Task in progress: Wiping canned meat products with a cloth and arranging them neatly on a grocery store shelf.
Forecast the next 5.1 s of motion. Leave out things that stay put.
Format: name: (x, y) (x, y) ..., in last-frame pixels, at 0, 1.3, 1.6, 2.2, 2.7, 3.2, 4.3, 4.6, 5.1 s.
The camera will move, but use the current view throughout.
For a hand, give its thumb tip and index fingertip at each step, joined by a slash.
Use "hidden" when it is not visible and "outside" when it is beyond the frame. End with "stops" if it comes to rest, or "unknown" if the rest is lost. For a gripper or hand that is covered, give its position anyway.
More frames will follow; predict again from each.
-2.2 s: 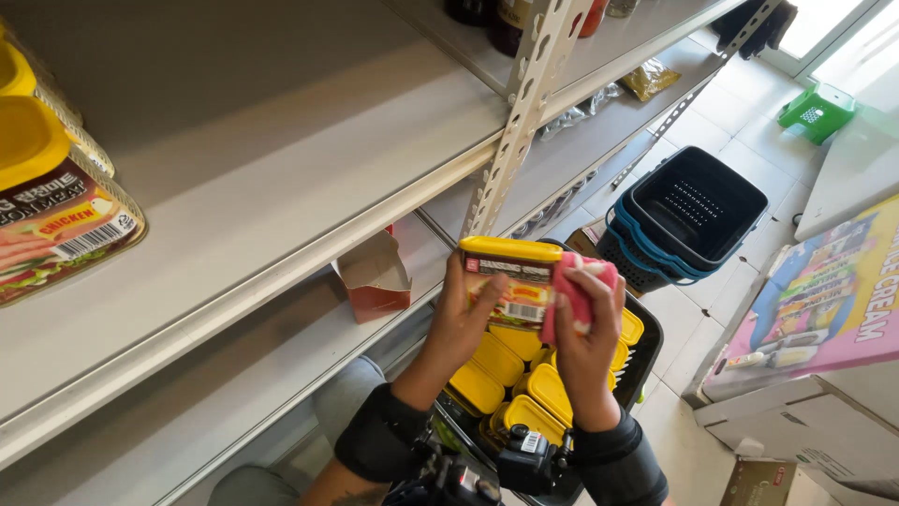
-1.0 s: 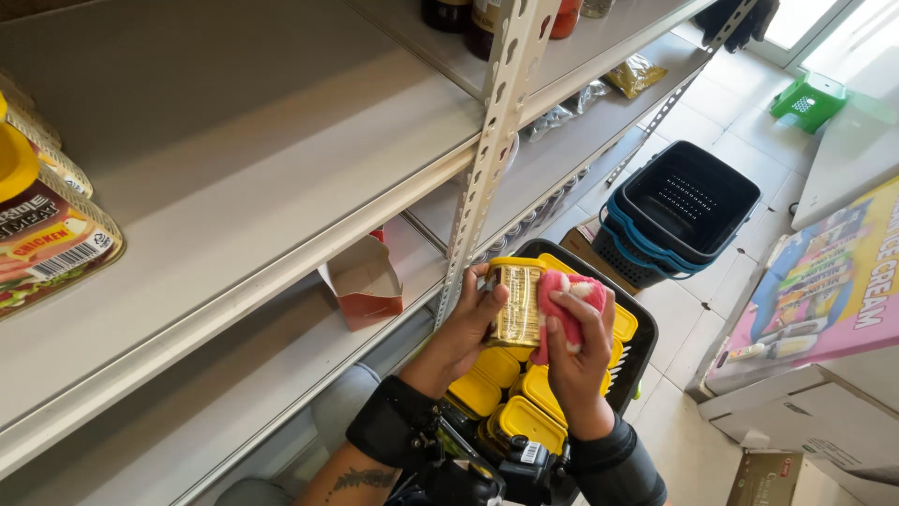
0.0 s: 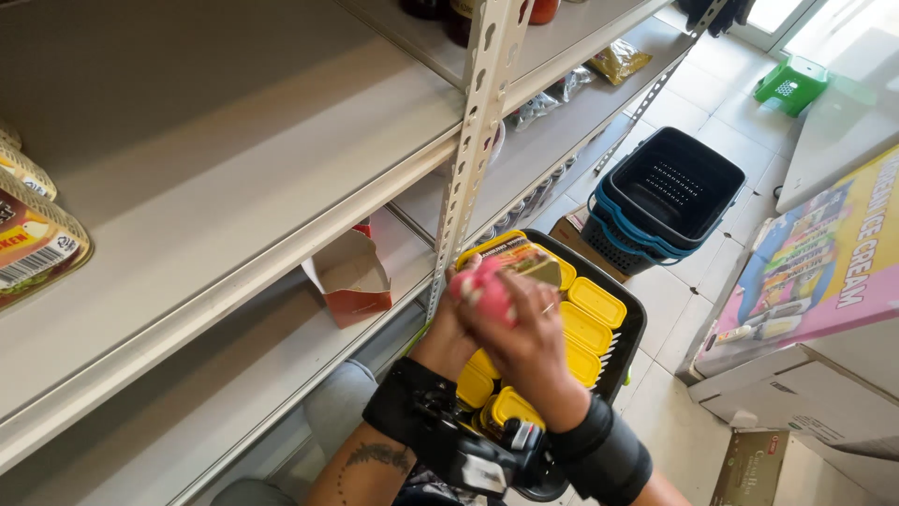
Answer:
pink and white cloth: (482, 292) (570, 362) stops
yellow-lidded luncheon meat can: (508, 267) (517, 279) (257, 166) hidden outside outside outside (28, 27) (28, 27)
left hand: (448, 262)/(500, 256) (513, 310)/(486, 238) (180, 258)/(59, 92) unknown
right hand: (478, 327)/(460, 306) (587, 275)/(559, 215) (374, 161)/(302, 74) unknown

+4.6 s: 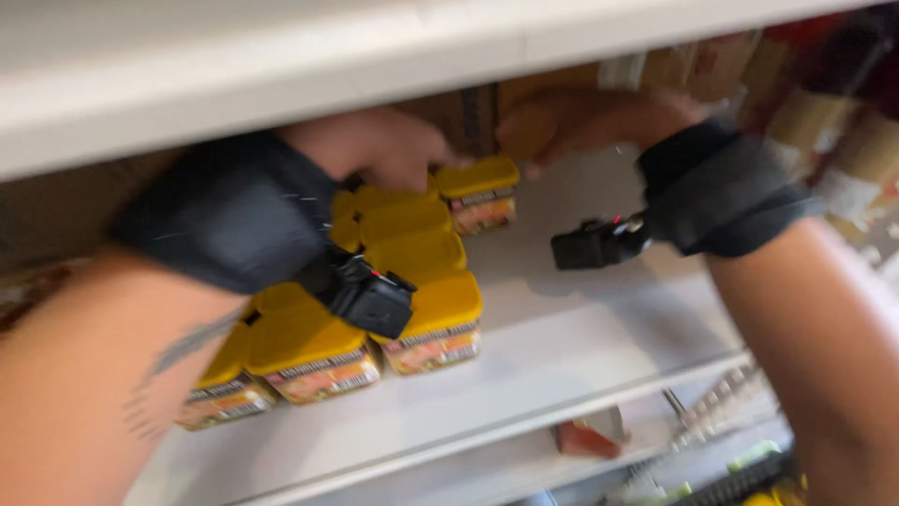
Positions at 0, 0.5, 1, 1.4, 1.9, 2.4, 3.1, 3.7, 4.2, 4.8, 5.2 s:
pink and white cloth: outside outside outside outside outside (889, 474) (818, 462) (852, 470) outside outside outside
yellow-lidded luncheon meat can: hidden (799, 438) (799, 438) (807, 465) (800, 460) (774, 473) (736, 473) (744, 449) (814, 464) (787, 454) (765, 468)
left hand: (424, 197)/(472, 165) (688, 446)/(762, 443) (774, 500)/(801, 487) (767, 451)/(808, 416) (787, 483)/(783, 427) outside/(788, 443) (745, 505)/(752, 438) (734, 430)/(732, 412) (755, 408)/(813, 431) (755, 424)/(750, 390) (773, 455)/(754, 408)
right hand: (535, 180)/(502, 133) outside/(777, 456) outside outside outside (843, 487)/(852, 463) (773, 478)/(782, 455) (826, 467)/(835, 436) (875, 492)/outside (773, 499)/(870, 491) outside/(874, 497)

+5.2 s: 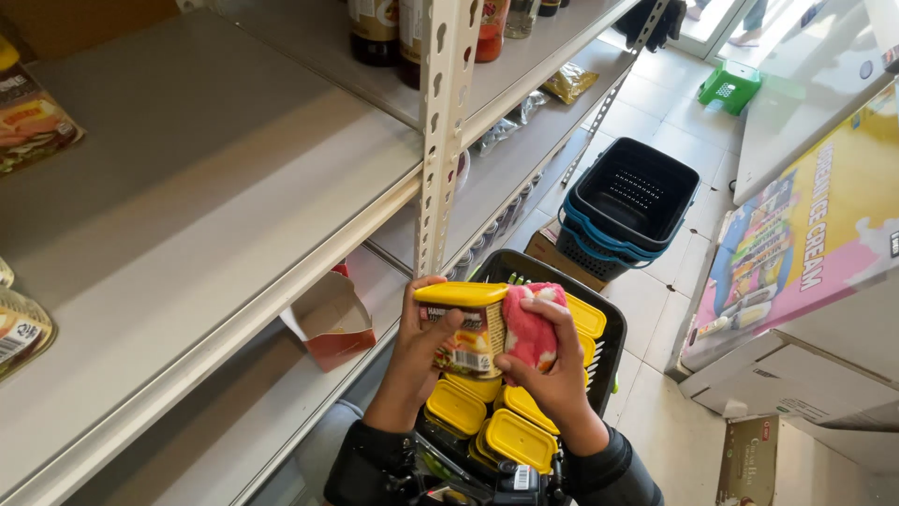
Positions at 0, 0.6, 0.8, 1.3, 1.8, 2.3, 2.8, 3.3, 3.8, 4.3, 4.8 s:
pink and white cloth: (534, 323) (568, 301) (554, 296) (471, 339) (486, 349) (560, 355) (513, 378) hidden hidden hidden hidden
yellow-lidded luncheon meat can: (462, 326) (489, 319) (488, 320) (482, 299) (489, 305) (486, 325) (410, 310) (98, 239) (68, 246) (30, 167) (8, 152)
left hand: (456, 315)/(444, 279) (430, 295)/(476, 266) (431, 292)/(478, 268) (439, 283)/(498, 298) (439, 291)/(509, 295) (422, 308)/(493, 302) (309, 349)/(387, 203) outside outside outside outside
right hand: (495, 362)/(527, 305) (537, 331)/(557, 283) (532, 309)/(537, 276) (472, 379)/(438, 362) (484, 388)/(468, 383) (563, 376)/(542, 338) (473, 274)/(434, 229) (182, 215)/(114, 151) (147, 206)/(150, 185) (14, 117)/(83, 104) (4, 97)/(62, 94)

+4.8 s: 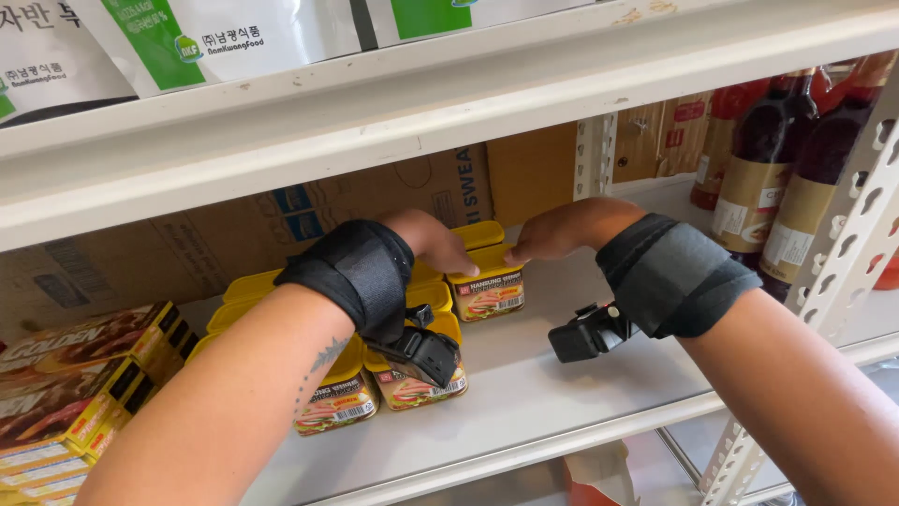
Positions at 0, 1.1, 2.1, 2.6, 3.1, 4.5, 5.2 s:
yellow-lidded luncheon meat can: (486, 282) (500, 299) hidden hidden (514, 293) stops
left hand: (472, 276)/(450, 263) (478, 304)/(473, 286) outside outside outside outside outside
right hand: (508, 259)/(522, 257) (528, 291)/(525, 281) outside outside outside outside outside

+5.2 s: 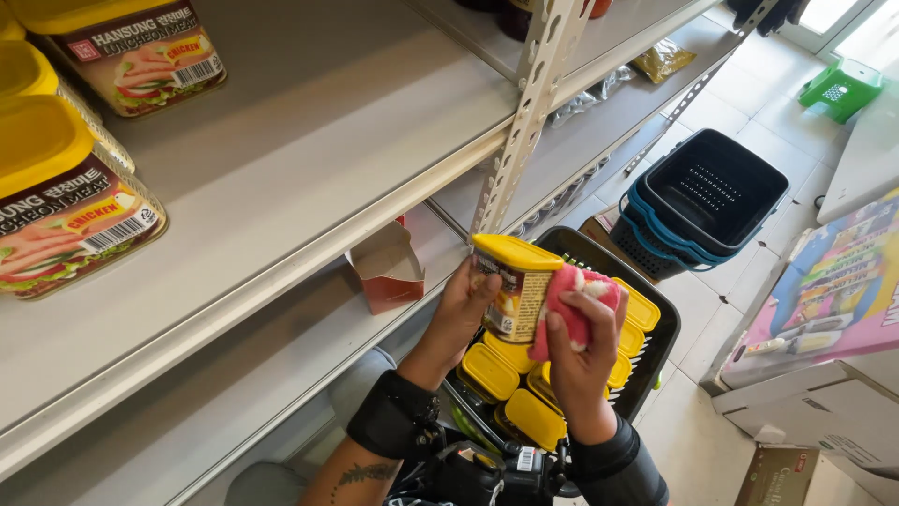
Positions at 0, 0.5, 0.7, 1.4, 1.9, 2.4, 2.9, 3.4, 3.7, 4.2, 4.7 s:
pink and white cloth: (576, 306) (576, 290) (569, 288) (574, 312) (589, 301) (497, 304) (516, 333) (608, 354) (595, 363) stops
yellow-lidded luncheon meat can: (514, 287) (497, 288) (497, 288) (515, 303) (508, 301) (518, 272) (531, 282) (527, 323) (557, 246) (300, 161) (244, 184)
left hand: (492, 275)/(507, 252) (466, 275)/(475, 254) (482, 281)/(475, 259) (506, 296)/(500, 257) (514, 310)/(492, 248) (478, 270)/(477, 267) (512, 281)/(533, 271) (519, 332)/(502, 270) (543, 314)/(521, 208) (286, 212)/(245, 123) (44, 220)/(131, 205)
right hand: (551, 311)/(571, 298) (555, 299)/(566, 283) (546, 294)/(556, 276) (549, 314)/(558, 299) (566, 308)/(580, 289) (498, 339)/(488, 304) (523, 370)/(502, 363) (608, 371)/(602, 335) (634, 288)/(641, 196) (360, 169)/(336, 121) (408, 134)/(249, 121)

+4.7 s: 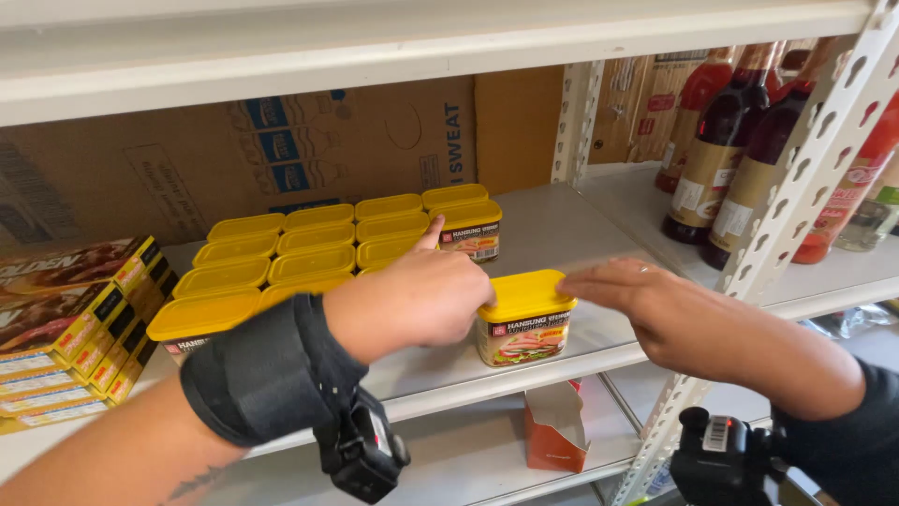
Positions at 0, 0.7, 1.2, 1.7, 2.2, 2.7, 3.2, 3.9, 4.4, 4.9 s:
pink and white cloth: outside outside outside outside outside outside outside (740, 481) (725, 455) (734, 412)
yellow-lidded luncheon meat can: (524, 318) (488, 264) (483, 252) (477, 245) (480, 250) (480, 250) (480, 250) (480, 250) hidden hidden
yellow-lidded luncheon meat can: hidden hidden hidden hidden hidden outside outside (670, 498) (656, 473) (669, 436)
left hand: (448, 310)/(472, 314) (441, 242)/(444, 238) (433, 229)/(427, 217) (443, 228)/(426, 207) (644, 421)/(642, 399) outside outside outside/(669, 471) (658, 500)/(635, 435) (672, 449)/(641, 402)
right hand: (649, 315)/(558, 288) (559, 232)/(513, 252) (556, 222)/(506, 239) (552, 221)/(497, 232) (737, 409)/(676, 351) outside outside (718, 488)/(716, 455) (708, 466)/(703, 441) (719, 434)/(711, 408)

